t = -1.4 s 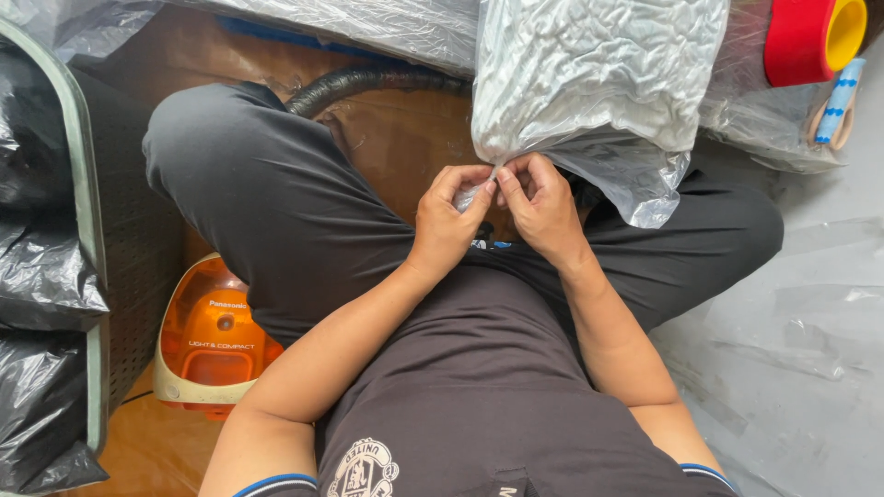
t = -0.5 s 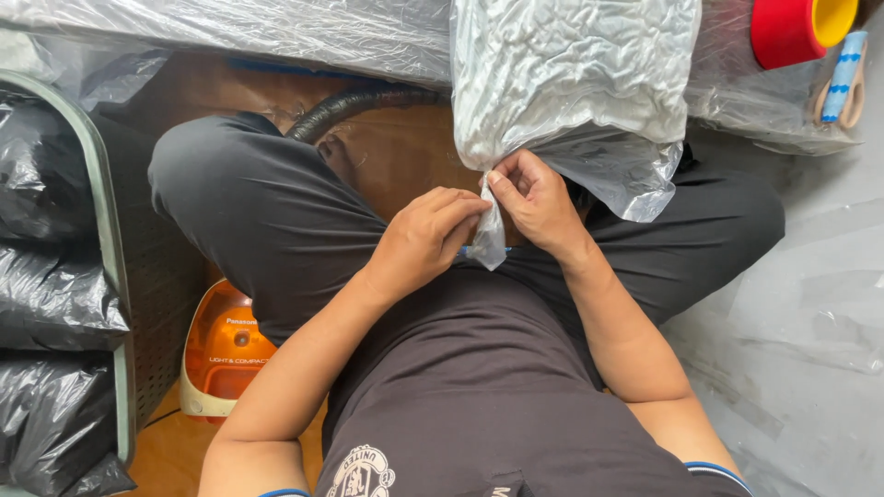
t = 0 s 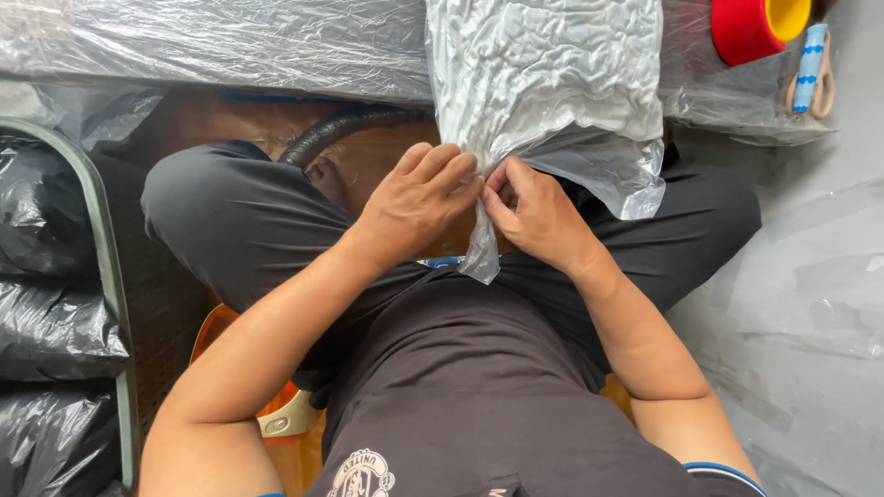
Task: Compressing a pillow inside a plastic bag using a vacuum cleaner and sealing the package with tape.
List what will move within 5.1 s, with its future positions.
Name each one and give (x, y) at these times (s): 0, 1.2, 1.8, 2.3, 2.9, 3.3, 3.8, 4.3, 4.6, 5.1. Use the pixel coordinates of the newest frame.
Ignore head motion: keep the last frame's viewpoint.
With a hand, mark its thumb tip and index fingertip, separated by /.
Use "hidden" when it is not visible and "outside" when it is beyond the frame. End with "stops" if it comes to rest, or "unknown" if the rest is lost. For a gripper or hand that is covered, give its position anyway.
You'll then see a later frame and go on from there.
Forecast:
white pillow in clear plastic bag: (546, 72) (524, 48) (522, 16) outside outside outside outside outside outside outside
left hand: (471, 182)/(478, 180) (461, 141)/(463, 147) (450, 131)/(469, 117) (457, 153)/(471, 114) (458, 64)/(501, 29) outside outside outside outside (476, 58)/outside
right hand: (481, 194)/(495, 196) (535, 191)/(562, 162) (557, 131)/(544, 97) (606, 107)/(573, 81) (665, 81)/(621, 44) (594, 105)/(569, 92) (519, 20)/outside (516, 24)/outside (527, 26)/outside (521, 33)/outside

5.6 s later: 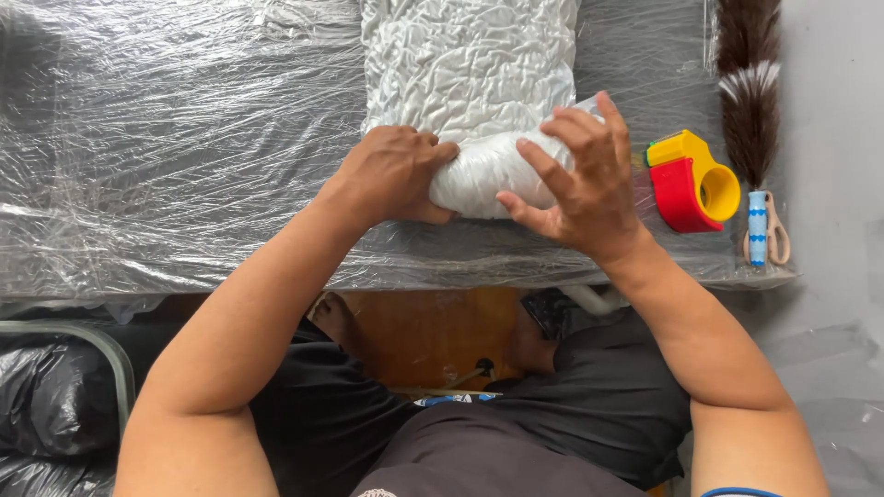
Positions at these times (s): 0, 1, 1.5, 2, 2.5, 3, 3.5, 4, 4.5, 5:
white pillow in clear plastic bag: (472, 104) (506, 109) (473, 178) (473, 174) (473, 172) (475, 162) (490, 152) (473, 136) (483, 115) (490, 112)
left hand: (442, 215)/(434, 163) (468, 156)/(455, 83) (452, 288)/(440, 233) (462, 251)/(440, 232) (459, 189)/(426, 189) (487, 274)/(480, 156) (483, 240)/(463, 138) (484, 188)/(456, 119) (489, 102)/(457, 67) (510, 74)/(477, 1)
right hand: (496, 193)/(517, 140) (522, 158)/(551, 58) (511, 290)/(511, 215) (528, 275)/(513, 204) (535, 247)/(512, 194) (540, 225)/(517, 195) (536, 204)/(538, 147) (501, 209)/(528, 92) (525, 125)/(535, 39) (522, 122)/(530, 43)

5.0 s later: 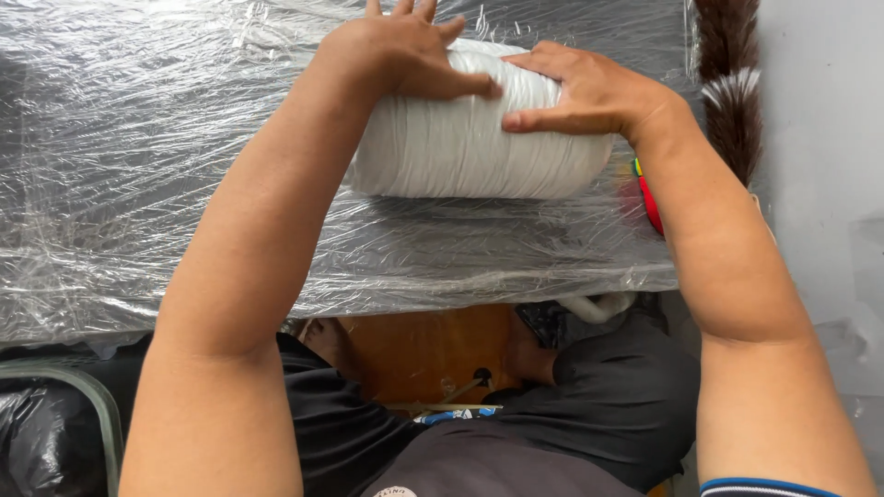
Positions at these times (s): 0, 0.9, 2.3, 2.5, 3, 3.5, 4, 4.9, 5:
white pillow in clear plastic bag: (477, 124) (497, 99) (490, 201) (487, 204) (489, 209) (487, 209) (486, 193) (495, 161) (493, 162)
left hand: (494, 88)/(460, 24) (516, 6)/(464, 16) (503, 265)/(468, 191) (503, 276)/(469, 208) (503, 281)/(472, 218) (471, 297)/(474, 193) (462, 273)/(482, 151) (482, 201)/(491, 165) (480, 202)/(490, 165)
right hand: (508, 131)/(511, 60) outside/(543, 10) (507, 281)/(534, 164) (511, 283)/(523, 185) (509, 293)/(525, 168) (508, 280)/(507, 191) (505, 260)/(509, 182) (498, 218)/(517, 173) (496, 220)/(517, 175)

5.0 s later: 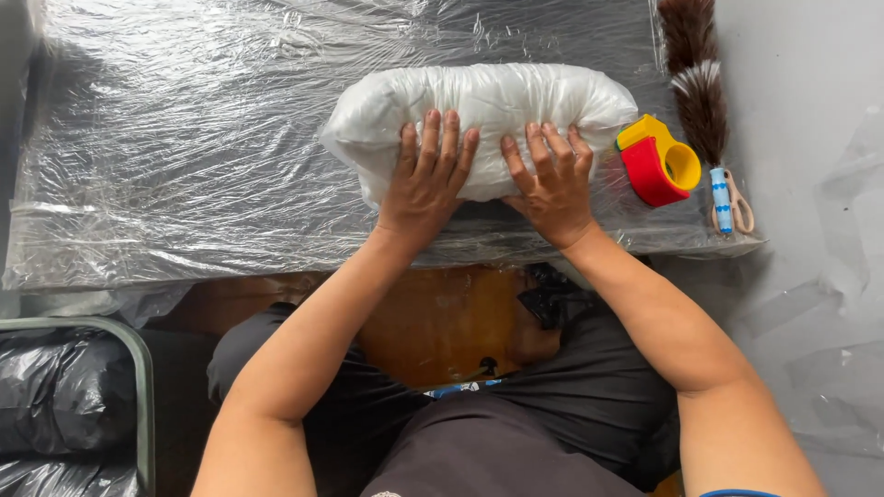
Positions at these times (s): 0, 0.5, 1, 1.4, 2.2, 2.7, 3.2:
white pillow in clear plastic bag: (481, 127) (482, 129) (488, 131) (483, 134) (476, 139) (482, 136) (487, 144)
left hand: (471, 170)/(475, 128) (492, 178)/(488, 133) (458, 164)/(489, 146) (464, 167)/(490, 145) (447, 169)/(502, 150) (441, 173)/(499, 157) (470, 179)/(501, 162)
right hand: (487, 187)/(504, 138) (490, 180)/(507, 136) (504, 144)/(545, 57) (504, 207)/(534, 98) (498, 194)/(524, 116) (569, 164)/(602, 89) (636, 178)/(675, 163)

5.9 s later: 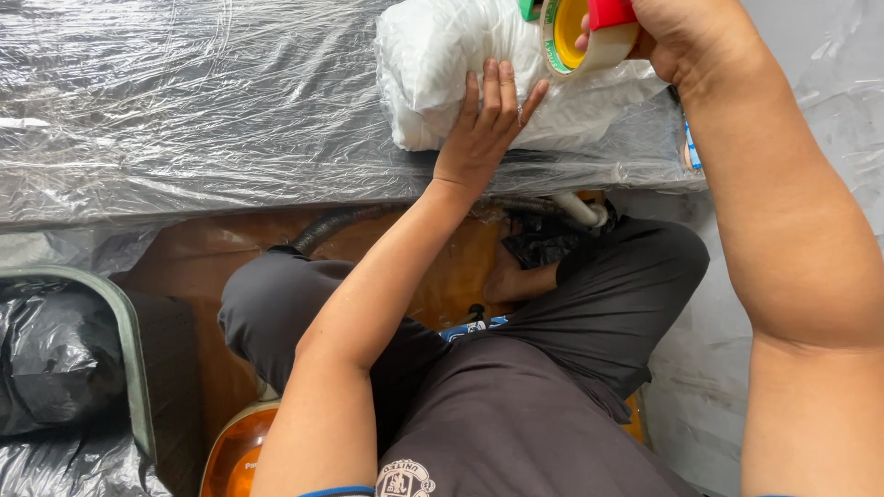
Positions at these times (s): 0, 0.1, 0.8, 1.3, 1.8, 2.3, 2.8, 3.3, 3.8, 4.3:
white pillow in clear plastic bag: (500, 69) (501, 66) (510, 58) (516, 62) (566, 84) (575, 106) (566, 107) (578, 115) (569, 118) (567, 123)
red and yellow tape dispenser: (583, 28) (583, 24) (568, 55) (588, 166) (595, 227) (593, 261) (578, 255) (551, 257) (544, 261) (540, 253)
left hand: (483, 103)/(539, 79) (487, 102)/(534, 74) (493, 90)/(517, 46) (496, 76)/(516, 28) (542, 88)/(563, 41) (568, 98)/(578, 55) (543, 124)/(565, 53) (555, 113)/(588, 74) (550, 197)/(572, 75) (551, 182)/(574, 87)
right hand: outside outside (586, 34)/(575, 59) (605, 185)/(594, 172) (613, 256)/(604, 247) (615, 287)/(602, 274) (597, 272)/(587, 265) (567, 273)/(557, 266) (553, 282)/(550, 274) (549, 271)/(545, 264)

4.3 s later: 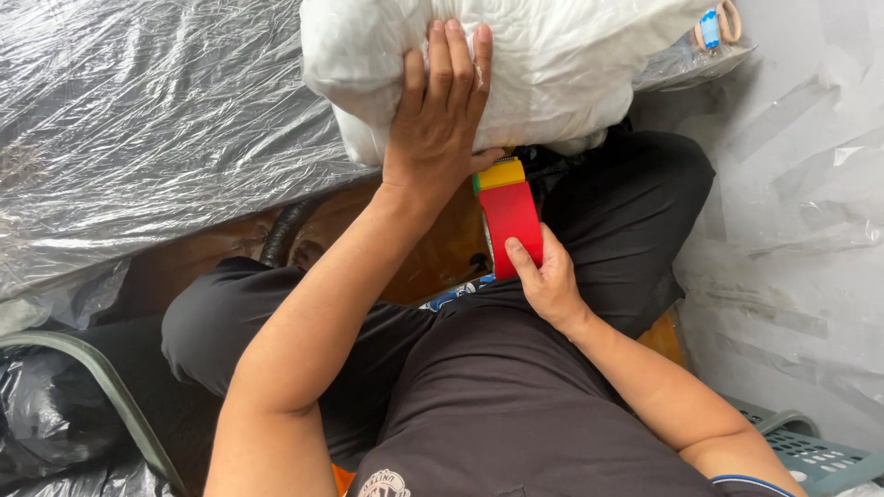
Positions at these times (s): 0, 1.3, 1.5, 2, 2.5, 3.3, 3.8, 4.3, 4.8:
white pillow in clear plastic bag: (490, 72) (491, 47) (489, 42) (474, 27) (383, 12) (375, 49) (367, 58) stops
red and yellow tape dispenser: (508, 221) (490, 199) (485, 196) (501, 229) (452, 170) (587, 232) (729, 68) outside outside
left hand: (497, 143)/(476, 30) (496, 137)/(463, 10) (515, 144)/(464, 13) (567, 86)/outside (476, 55)/outside (488, 59)/outside (481, 78)/(548, 32) (487, 76)/(542, 31) (484, 76)/(522, 40)
right hand: (510, 247)/(507, 237) (496, 155)/(493, 184) (494, 155)/(474, 168) (482, 188)/(518, 216) (438, 124)/(444, 147) (617, 194)/(615, 229) (853, 58)/(775, 82) outside outside

